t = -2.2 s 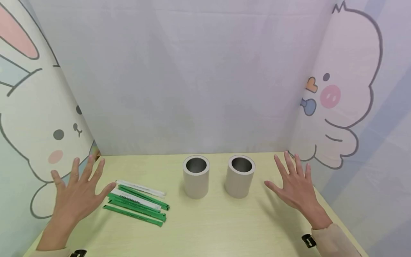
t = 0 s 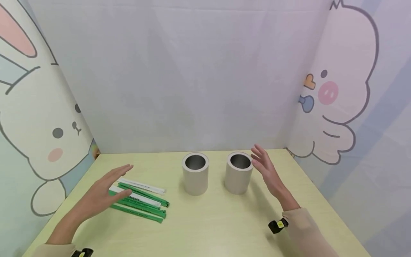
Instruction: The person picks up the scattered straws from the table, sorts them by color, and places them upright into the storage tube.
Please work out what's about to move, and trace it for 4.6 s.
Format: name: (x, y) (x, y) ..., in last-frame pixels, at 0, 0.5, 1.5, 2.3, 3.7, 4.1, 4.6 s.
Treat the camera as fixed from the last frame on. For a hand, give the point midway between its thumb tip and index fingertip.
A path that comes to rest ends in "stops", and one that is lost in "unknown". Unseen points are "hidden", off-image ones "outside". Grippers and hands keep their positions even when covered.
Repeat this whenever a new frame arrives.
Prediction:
green wrapped straw: (134, 213) (134, 213) (135, 213) (140, 211) (201, 153) (216, 137) (228, 138)
left hand: (128, 181) (136, 196) (132, 217) (136, 214) (200, 153) (215, 135) (227, 136)
right hand: (256, 153) (253, 158) (251, 161) stops

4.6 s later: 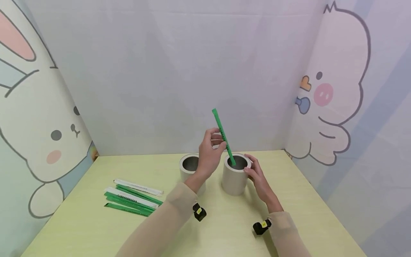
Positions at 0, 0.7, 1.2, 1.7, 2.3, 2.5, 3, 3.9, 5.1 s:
green wrapped straw: (225, 139) (225, 157) stops
green wrapped straw: (132, 211) (132, 211) (132, 211) (132, 211) (136, 213) (136, 213) (138, 213) (163, 192) (222, 137)
left hand: (224, 137) (219, 144) (177, 165) (143, 204) (135, 217) (134, 217) (133, 216) (163, 193) (221, 137)

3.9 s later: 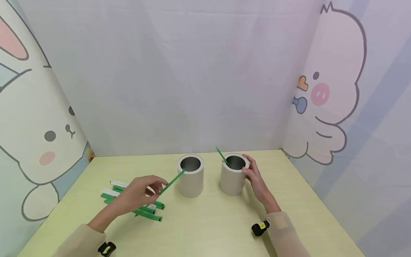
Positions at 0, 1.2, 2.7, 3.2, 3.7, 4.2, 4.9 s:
green wrapped straw: (161, 193) (220, 137) (223, 157) stops
green wrapped straw: (140, 213) (140, 213) (140, 213) (140, 213) (130, 211) (134, 213) (144, 202)
left hand: (161, 194) (219, 137) (155, 183) (141, 208) (137, 215) (136, 216) (151, 201)

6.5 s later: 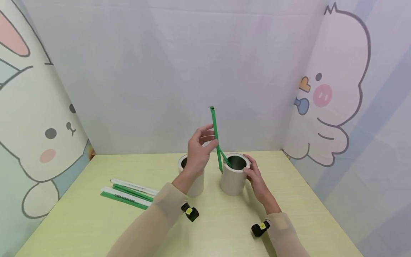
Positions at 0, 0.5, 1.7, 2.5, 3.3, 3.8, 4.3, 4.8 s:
green wrapped straw: (217, 140) (219, 141) (225, 155) stops
green wrapped straw: (128, 201) (128, 201) (128, 201) (128, 201) (128, 201) (126, 205) (131, 208) (143, 203)
left hand: (216, 133) (217, 135) (216, 142) (172, 163) (136, 205) (131, 209) (134, 210) (152, 201)

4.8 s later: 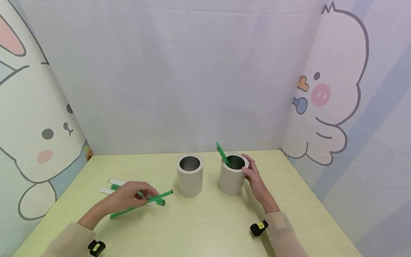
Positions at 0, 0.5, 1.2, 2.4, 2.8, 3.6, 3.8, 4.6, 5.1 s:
green wrapped straw: (142, 204) (174, 188) (212, 151) (224, 153) stops
left hand: (151, 202) (180, 181) (212, 142) (217, 143) (202, 150) (147, 187) (142, 191) (142, 196) (141, 198)

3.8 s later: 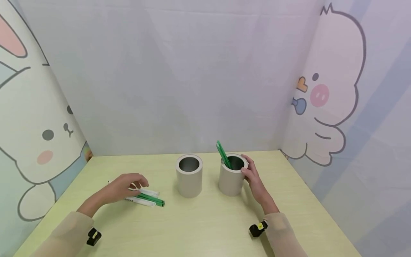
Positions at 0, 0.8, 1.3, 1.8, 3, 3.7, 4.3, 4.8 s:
green wrapped straw: (140, 194) (140, 194) (140, 195) (140, 191) (184, 153) (216, 138) (220, 147) (223, 155)
green wrapped straw: (139, 197) (139, 197) (139, 197) (139, 198) (155, 201) stops
white wrapped straw with black print: (128, 198) (128, 198) (128, 200) (126, 202) (121, 203) stops
left hand: (141, 192) (141, 197) (140, 198) (143, 194) (184, 146) (213, 130) (219, 144) (211, 143)

